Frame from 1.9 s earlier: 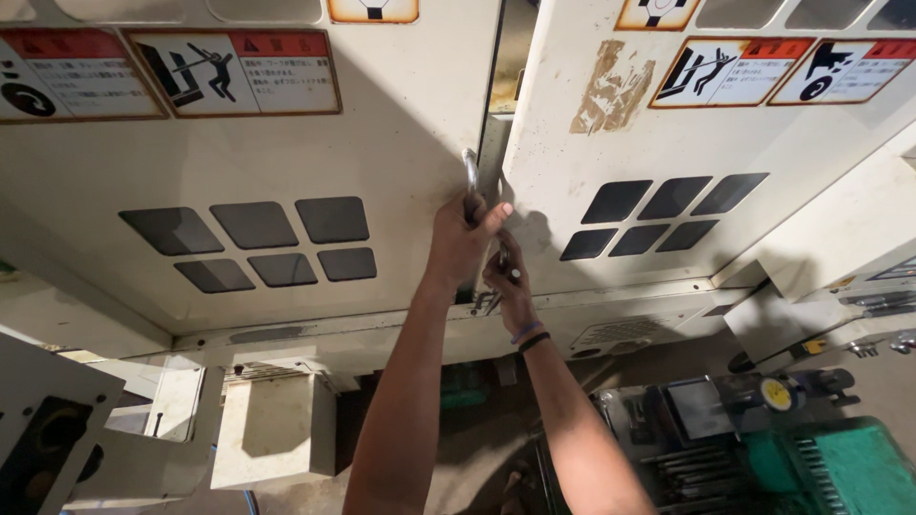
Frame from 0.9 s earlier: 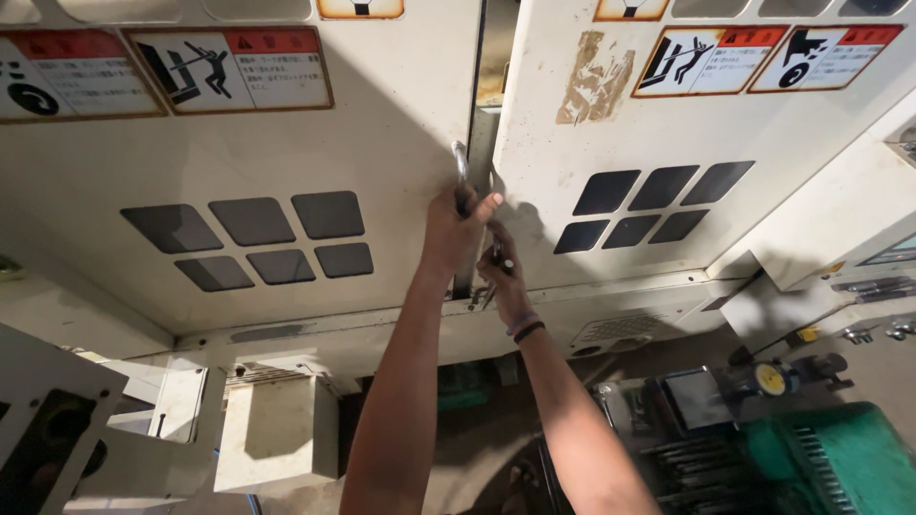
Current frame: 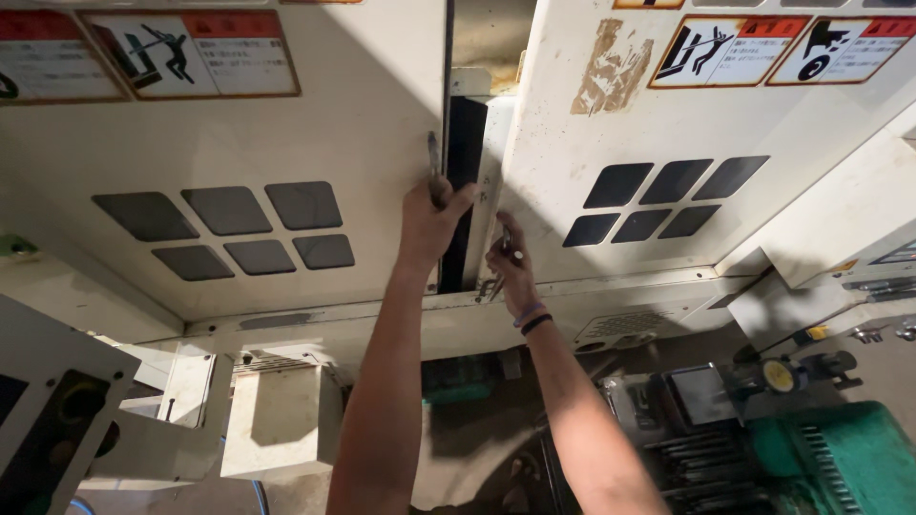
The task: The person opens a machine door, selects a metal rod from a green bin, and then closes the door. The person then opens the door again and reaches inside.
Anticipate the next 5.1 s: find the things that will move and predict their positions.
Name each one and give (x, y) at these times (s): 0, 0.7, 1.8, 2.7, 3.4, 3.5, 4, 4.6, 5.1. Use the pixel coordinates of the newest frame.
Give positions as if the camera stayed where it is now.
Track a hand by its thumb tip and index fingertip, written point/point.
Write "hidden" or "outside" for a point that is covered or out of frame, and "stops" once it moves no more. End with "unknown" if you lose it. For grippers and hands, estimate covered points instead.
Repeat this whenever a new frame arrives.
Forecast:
cream sliding machine door with warning labels: (229, 143) (193, 143) (224, 140) (252, 140) (253, 136) (252, 135) (250, 142) (249, 136) (250, 134)
left hand: (471, 189)/(446, 208) (442, 183)/(415, 208) (469, 183)/(441, 208) (489, 186)/(461, 205) stops

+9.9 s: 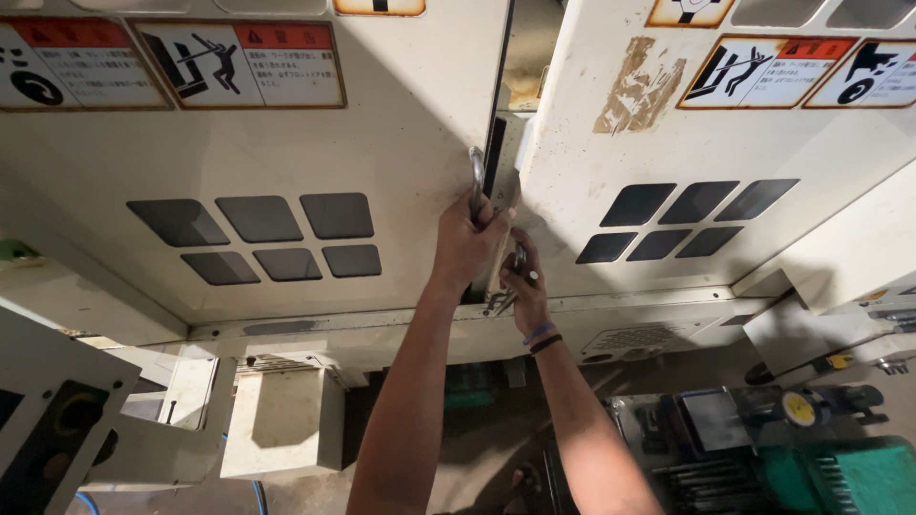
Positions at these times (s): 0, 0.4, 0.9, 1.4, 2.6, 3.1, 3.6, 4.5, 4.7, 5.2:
cream sliding machine door with warning labels: (268, 153) (268, 153) (270, 153) (269, 154) (96, 185) (8, 182) outside outside outside outside
cream sliding machine door with tape residue: (711, 145) (712, 143) (711, 143) (710, 144) (634, 145) (596, 142) stops
small metal rod: (528, 273) (529, 273) (528, 272) (528, 273) (526, 303) (504, 367) (453, 388) (266, 137) (264, 138) (287, 112)
left hand: (510, 212)/(482, 223) (509, 212)/(482, 223) (509, 212)/(482, 221) (509, 213)/(483, 223) (320, 232)/(292, 260) (233, 232)/(211, 267) (196, 234)/(181, 273) (134, 218)/(132, 249) (137, 219)/(136, 247) (130, 215)/(125, 257)
right hand: (500, 273)/(513, 231) (501, 273)/(514, 229) (501, 273)/(514, 230) (501, 274)/(515, 232) (501, 287)/(516, 245) (498, 349)/(497, 334) (448, 347)/(450, 368) (302, 176)/(294, 172) (279, 142)/(266, 143) (293, 107)/(269, 112)

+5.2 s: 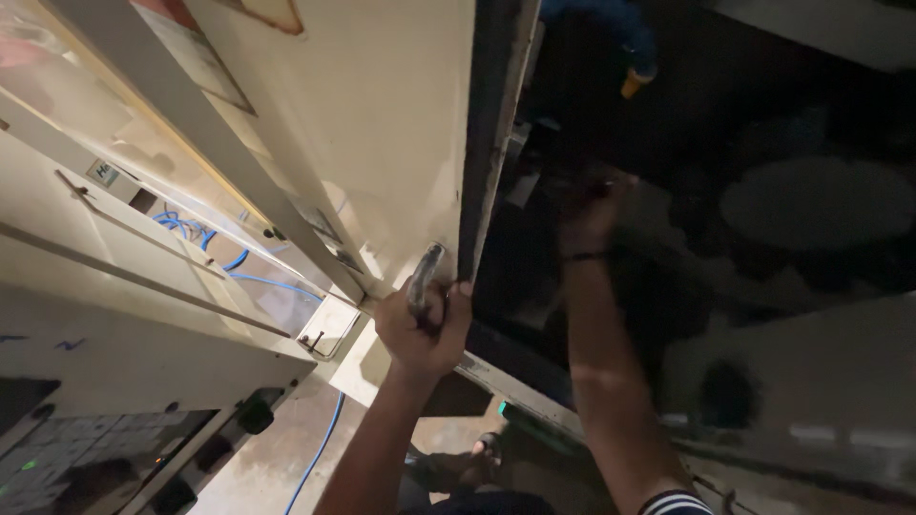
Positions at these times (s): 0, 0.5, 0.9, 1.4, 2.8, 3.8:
cream sliding machine door with warning labels: (351, 164) (362, 165) (359, 161) (367, 161) (386, 173) (357, 155)
small metal rod: (613, 182) (606, 184) (609, 187) (618, 191) (593, 209) (565, 188)
left hand: (458, 281)/(430, 324) (463, 280)/(434, 319) (461, 281)/(433, 322) (464, 286)/(433, 323) (469, 302)/(440, 337) (444, 280)/(416, 311)
right hand: (624, 181)/(594, 171) (623, 180)/(602, 170) (616, 183)/(601, 181) (636, 188)/(609, 180) (582, 177)/(577, 180) (551, 175)/(543, 175)

